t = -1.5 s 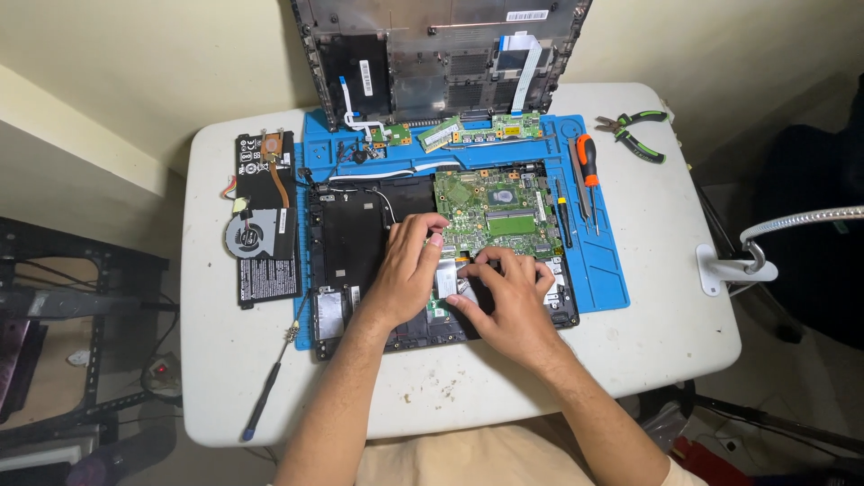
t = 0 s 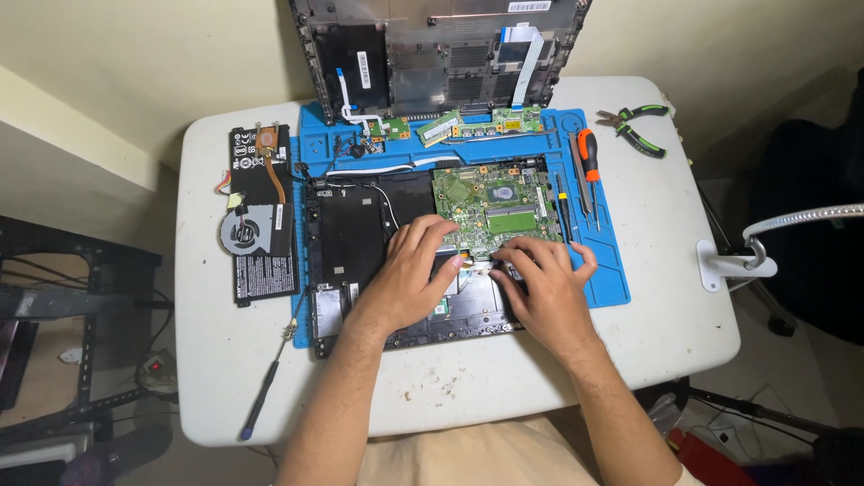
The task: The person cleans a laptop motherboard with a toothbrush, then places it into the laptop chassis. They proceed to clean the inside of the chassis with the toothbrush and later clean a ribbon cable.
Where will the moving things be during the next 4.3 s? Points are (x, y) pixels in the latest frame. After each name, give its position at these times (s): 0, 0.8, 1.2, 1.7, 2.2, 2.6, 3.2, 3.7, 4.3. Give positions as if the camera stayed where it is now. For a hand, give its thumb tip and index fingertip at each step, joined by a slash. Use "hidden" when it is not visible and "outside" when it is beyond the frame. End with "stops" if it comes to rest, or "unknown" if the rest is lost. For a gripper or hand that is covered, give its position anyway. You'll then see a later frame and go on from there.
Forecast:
left hand: (459, 263)/(460, 233) (425, 275)/(435, 246) (429, 274)/(435, 242) (426, 271)/(431, 241) (384, 250)/(408, 234) (392, 242)/(395, 242) (415, 268)/(418, 244) stops
right hand: (496, 273)/(496, 256) (535, 237)/(532, 206) (492, 197)/(486, 174) (487, 198)/(482, 178) (442, 343)/(449, 309) (453, 364)/(447, 329) (452, 333)/(451, 307) (466, 276)/(463, 265) (488, 261)/(487, 255)

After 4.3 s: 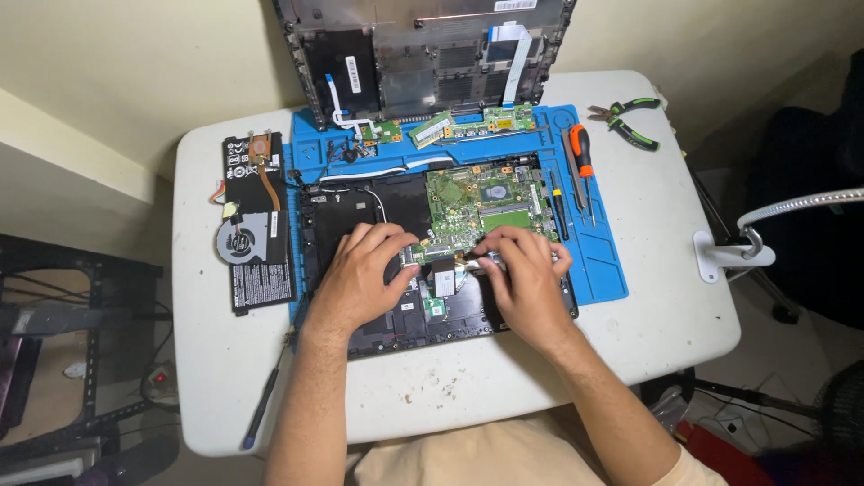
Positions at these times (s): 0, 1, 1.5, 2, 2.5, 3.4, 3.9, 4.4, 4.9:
left hand: (413, 272)/(416, 244) (423, 271)/(426, 245) (424, 272)/(426, 245) (423, 272)/(425, 245) (422, 269)/(423, 243) (429, 269)/(432, 252) stops
right hand: (484, 261)/(482, 255) (560, 239)/(567, 223) (555, 196)/(553, 185) (547, 196)/(549, 188) (547, 195)/(549, 187) (538, 199)/(529, 189) (534, 204)/(528, 195) stops

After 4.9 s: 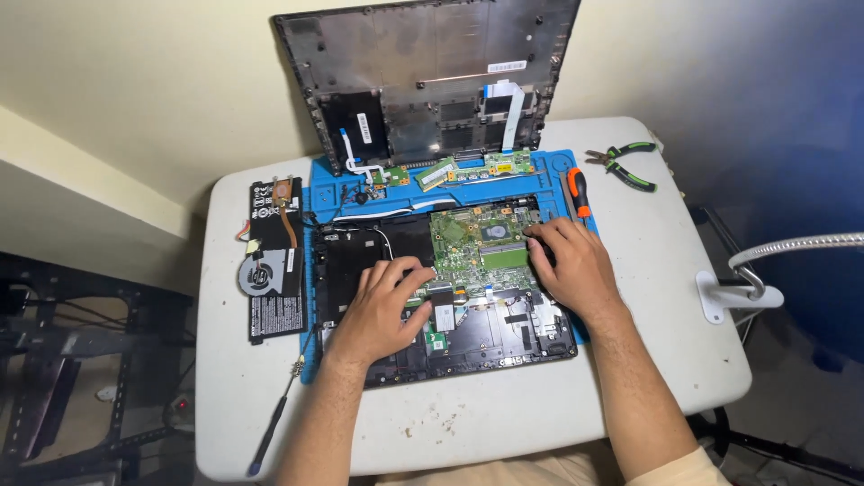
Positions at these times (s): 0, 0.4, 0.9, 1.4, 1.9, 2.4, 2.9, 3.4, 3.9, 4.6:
narrow green port board with white ribbon cable: (490, 167) (490, 167) (490, 167) (490, 167) (490, 167) (490, 165) (491, 165) (530, 130) (521, 280) (478, 399)
left hand: (428, 304)/(434, 281) (427, 307)/(428, 286) (428, 306)/(431, 279) (428, 308)/(433, 282) (424, 312)/(423, 287) (427, 304)/(428, 286) (425, 295)/(423, 289) (410, 285)/(415, 280) (391, 282)/(397, 286) (398, 391)/(400, 361)
right hand: (531, 242)/(530, 232) (531, 239)/(527, 230) (528, 239)/(526, 231) (528, 237)/(528, 227) (524, 227)/(527, 225) (503, 164)/(494, 152) (497, 168)/(493, 156) (529, 146)/(530, 138) (519, 295)/(526, 291) (489, 402)/(498, 404)

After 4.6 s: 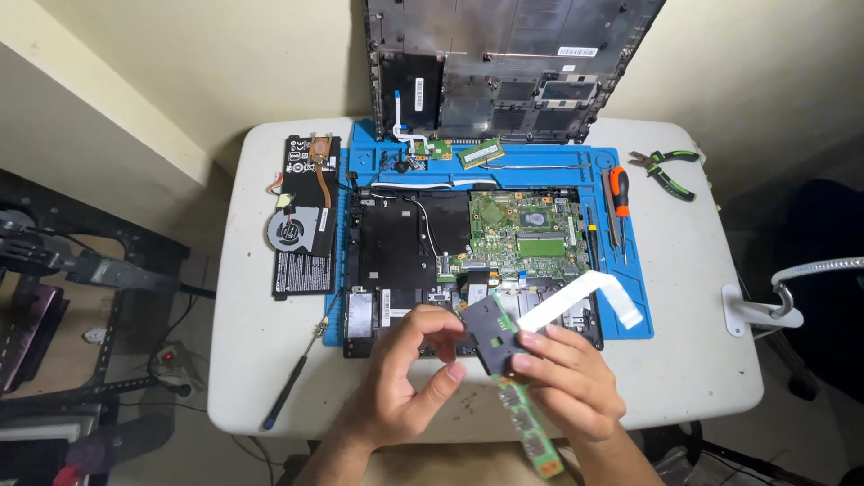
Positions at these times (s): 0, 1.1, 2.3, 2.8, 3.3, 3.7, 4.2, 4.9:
narrow green port board with white ribbon cable: (512, 382) (472, 320) (641, 225) (565, 226) (500, 259) (493, 261) (511, 252) (507, 269)
white and black toothbrush: (433, 186) (433, 186) (450, 183) (437, 168) (442, 310) (441, 310) (433, 321) (441, 319)
left hand: (455, 361)/(456, 332) (419, 336)/(430, 322) (449, 191)/(450, 175) (433, 189)/(440, 183) (425, 331)/(438, 302) (427, 335)/(444, 306) (416, 347)/(436, 316) (420, 345)/(442, 321)
right hand: (534, 384)/(541, 387) (484, 320)/(468, 314) (653, 226)/(655, 215) (574, 227)/(569, 210) (493, 266)/(490, 255) (482, 273)/(481, 262) (505, 254)/(507, 245) (497, 278)/(498, 268)

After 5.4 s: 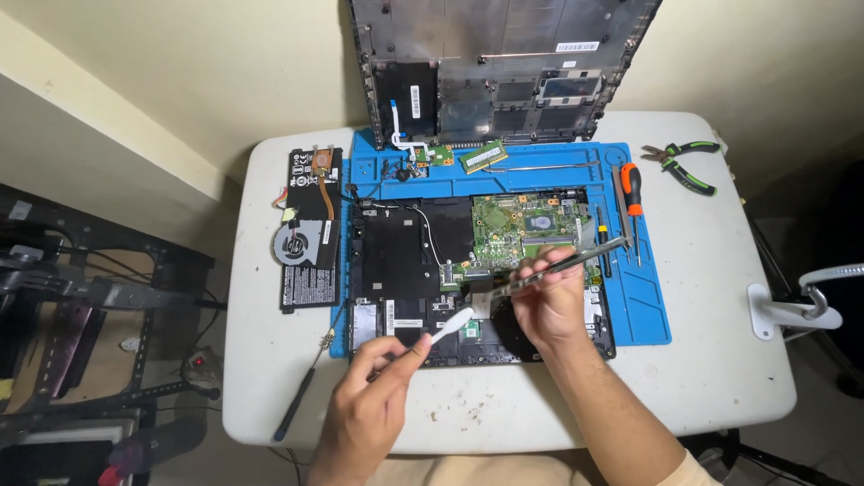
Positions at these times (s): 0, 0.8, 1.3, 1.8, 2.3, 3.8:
narrow green port board with white ribbon cable: (553, 270) (511, 312) (509, 310) (509, 304) stops
white and black toothbrush: (432, 339) (447, 342) (441, 330) (449, 323) (448, 314) (420, 290)
left hand: (402, 368)/(425, 343) (428, 365)/(438, 339) (429, 357)/(436, 328) (435, 350)/(443, 321) (433, 341)/(438, 310) (414, 320)/(416, 290)
right hand: (539, 273)/(545, 263) (530, 312)/(513, 305) (522, 302)/(514, 304) (518, 299)/(514, 301) (516, 298)/(517, 297) (517, 296)/(518, 295)

